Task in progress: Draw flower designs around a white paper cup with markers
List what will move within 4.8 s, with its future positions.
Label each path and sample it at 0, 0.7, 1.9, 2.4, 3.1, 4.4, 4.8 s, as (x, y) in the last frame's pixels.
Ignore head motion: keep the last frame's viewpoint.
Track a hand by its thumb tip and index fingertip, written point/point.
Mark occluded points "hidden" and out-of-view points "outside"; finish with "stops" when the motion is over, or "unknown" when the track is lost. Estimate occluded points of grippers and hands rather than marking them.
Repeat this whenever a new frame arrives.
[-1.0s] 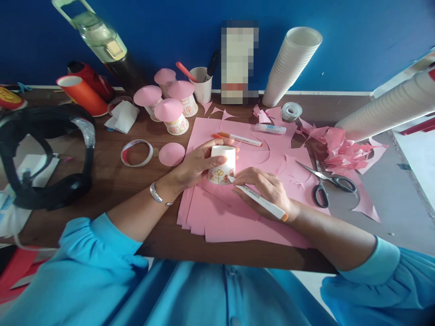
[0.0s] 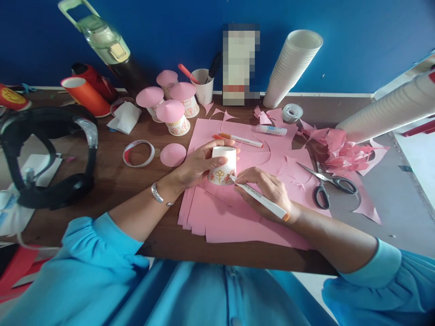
white marker with orange end: (263, 200) (267, 204) (265, 203) (263, 204) (261, 203) (262, 208) (259, 209)
right hand: (237, 186)/(235, 184) (237, 191)/(236, 190) (240, 188)/(237, 189) (237, 189)/(236, 190) (236, 189)/(235, 188) (235, 196)/(234, 194) (233, 200)/(231, 196)

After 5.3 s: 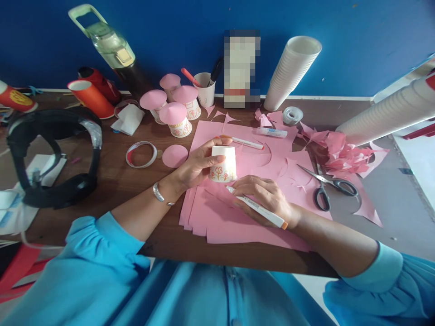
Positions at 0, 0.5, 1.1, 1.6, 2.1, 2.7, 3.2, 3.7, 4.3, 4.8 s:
right hand: (235, 201)/(232, 196) (235, 202)/(232, 197) (237, 193)/(236, 192) (237, 193)/(235, 191) (236, 193)/(233, 190) (237, 190)/(234, 187) (238, 188)/(236, 187) (237, 197)/(234, 195) stops

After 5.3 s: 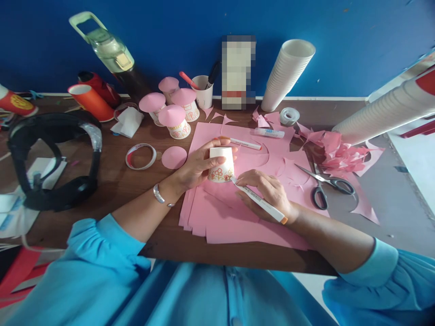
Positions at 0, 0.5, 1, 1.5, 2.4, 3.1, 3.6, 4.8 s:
white paper cup with flower drawings: (221, 165) (222, 165) (222, 166) (223, 166) (222, 166) (217, 166) (216, 164) (228, 157)
white marker with orange end: (261, 202) (259, 202) (259, 202) (259, 203) (259, 204) (261, 205) (263, 200) (261, 179)
left hand: (227, 159)/(230, 143) (228, 162)/(233, 146) (229, 163)/(232, 146) (228, 163)/(233, 147) (227, 163)/(232, 147) (216, 158)/(225, 144) (215, 152)/(222, 140) (236, 186)/(227, 127)
right hand: (239, 190)/(236, 188) (236, 190)/(234, 188) (236, 189)/(233, 186) (237, 191)/(233, 189) (236, 191)/(233, 188) (237, 191)/(233, 189) (240, 187)/(234, 184) (247, 172)/(244, 175)

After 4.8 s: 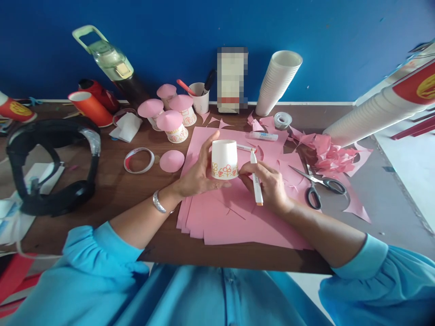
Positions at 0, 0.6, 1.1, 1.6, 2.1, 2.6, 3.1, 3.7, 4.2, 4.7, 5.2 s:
white marker with orange end: (256, 180) (256, 174) (256, 170) (259, 171) (256, 170) (256, 168) (257, 169) (278, 153) (264, 149) stops
red marker cap: hidden hidden hidden hidden hidden hidden (220, 142) (220, 128) (231, 136) (229, 136) (230, 142)
left hand: (232, 188)/(222, 131) (234, 177)/(215, 132) (235, 179)/(221, 135) (236, 179)/(219, 136) (237, 181)/(218, 137) (232, 188)/(217, 137) (211, 146)/(215, 142) (227, 135)/(225, 126) (234, 135)/(228, 133) (236, 140)/(235, 134) (237, 147)/(235, 136)
right hand: (243, 174)/(240, 177) (242, 171)/(240, 167) (240, 173)/(240, 160) (240, 172)/(241, 156) (243, 171)/(239, 157) (249, 173)/(241, 152) (244, 167)/(239, 152) (263, 149)/(262, 152) (258, 147)/(248, 144) (265, 147)/(255, 147) (264, 148)/(254, 148)

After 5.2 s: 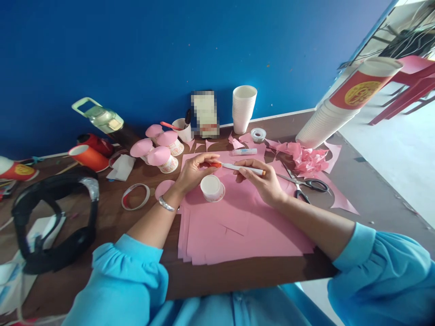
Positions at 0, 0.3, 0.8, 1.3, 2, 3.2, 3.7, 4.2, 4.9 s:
white paper cup with flower drawings: (212, 187) (212, 187) (212, 187) (212, 187) (212, 187) (212, 187) (214, 183) (216, 179) (218, 174)
white marker with orange end: (242, 168) (242, 169) (240, 172) (237, 167) (239, 149) (232, 152) stops
white marker with red end: hidden hidden hidden hidden (222, 153) (247, 167) (259, 167) (247, 181) (243, 206)
red marker cap: (215, 165) (216, 165) (219, 170) (220, 166) (229, 137) (222, 143) stops
left hand: (222, 168)/(219, 158) (222, 169)/(219, 158) (224, 174)/(222, 167) (218, 165)/(221, 161) (210, 160)/(212, 158) (198, 170)/(215, 149) (210, 176)/(220, 168) unknown
right hand: (240, 168)/(235, 168) (239, 167)/(235, 169) (234, 170)/(229, 169) (243, 162)/(242, 167) (249, 160)/(242, 154) (241, 168)/(234, 159) (246, 162)/(252, 165) (237, 181)/(241, 178) (236, 204)/(228, 193)

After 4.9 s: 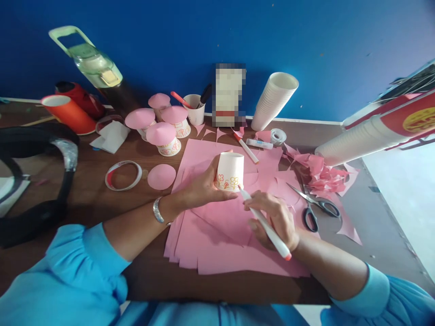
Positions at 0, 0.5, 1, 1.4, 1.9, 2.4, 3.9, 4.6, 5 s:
right hand: (248, 214)/(244, 202) (246, 206)/(242, 202) (247, 203)/(243, 203) (248, 202)/(244, 203) stops

